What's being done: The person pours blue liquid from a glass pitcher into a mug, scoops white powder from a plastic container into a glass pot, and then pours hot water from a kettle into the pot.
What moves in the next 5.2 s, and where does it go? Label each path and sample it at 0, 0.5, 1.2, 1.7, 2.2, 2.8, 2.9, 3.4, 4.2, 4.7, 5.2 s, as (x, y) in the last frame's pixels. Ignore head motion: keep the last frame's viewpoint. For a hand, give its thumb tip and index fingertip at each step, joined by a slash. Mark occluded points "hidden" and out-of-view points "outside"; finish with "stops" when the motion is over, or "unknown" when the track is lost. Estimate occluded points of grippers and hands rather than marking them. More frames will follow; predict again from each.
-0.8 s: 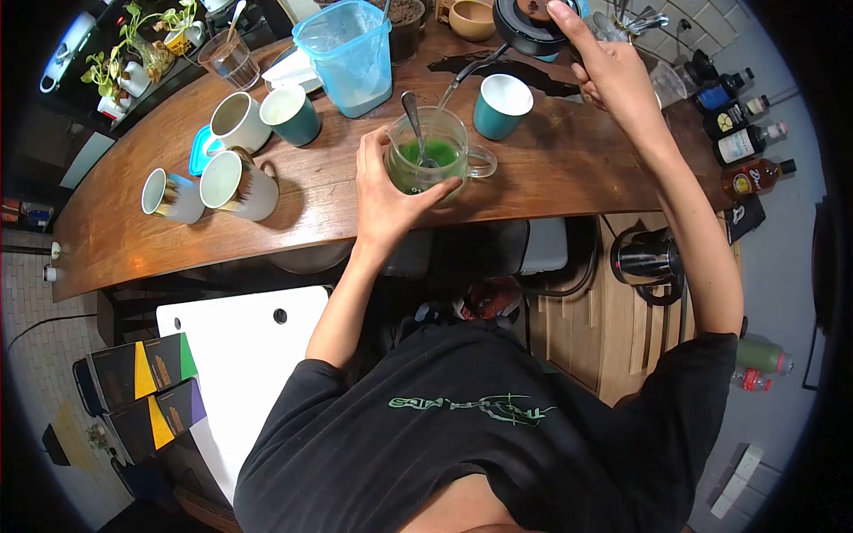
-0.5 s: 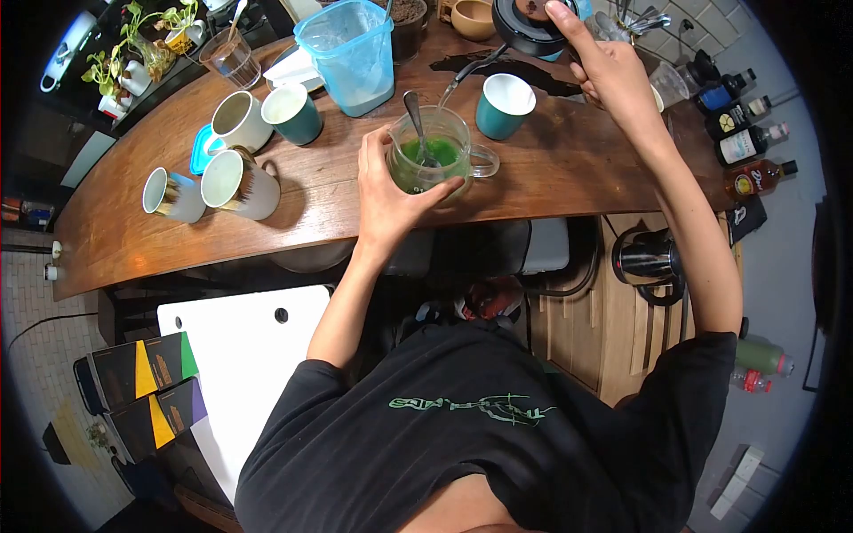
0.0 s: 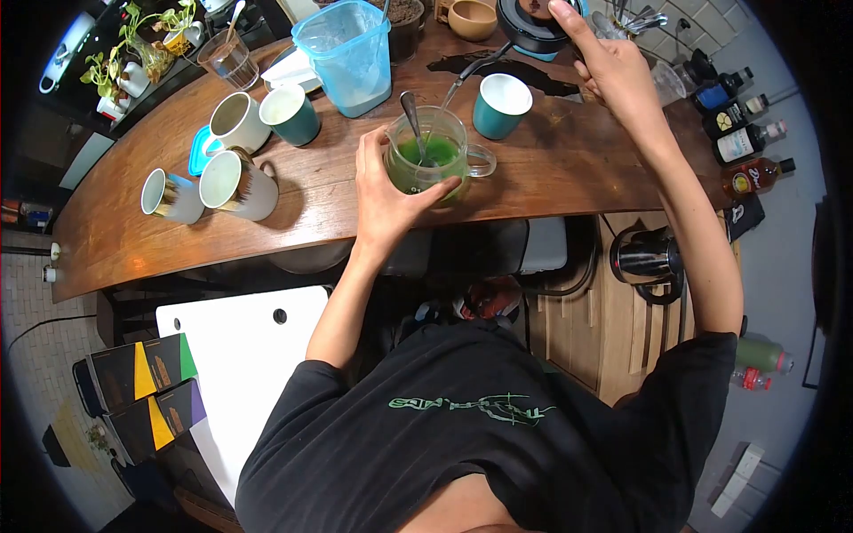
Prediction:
clear glass pot with handle: (428, 156) (428, 155) (428, 155) (428, 155) (427, 155) (434, 145) (437, 142) (443, 136) stops
metal spoon: (416, 129) (416, 130) (417, 128) (417, 128) (417, 129) (422, 120) (426, 118) (431, 113) (435, 108) stops
left hand: (451, 178)/(392, 130) (451, 177)/(395, 131) (451, 176)/(394, 130) (446, 174)/(392, 126) (451, 176)/(393, 129) (456, 163)/(403, 118) (459, 161)/(405, 116) (466, 155)/(410, 109) (473, 152)/(414, 109) stops
right hand: (556, 9)/(595, 89) (560, 8)/(600, 85) (552, 3)/(595, 80) (552, 6)/(597, 84) (556, 7)/(604, 87) (560, 13)/(612, 89) (560, 15)/(613, 88) (560, 11)/(613, 85) (559, 12)/(614, 82) stops

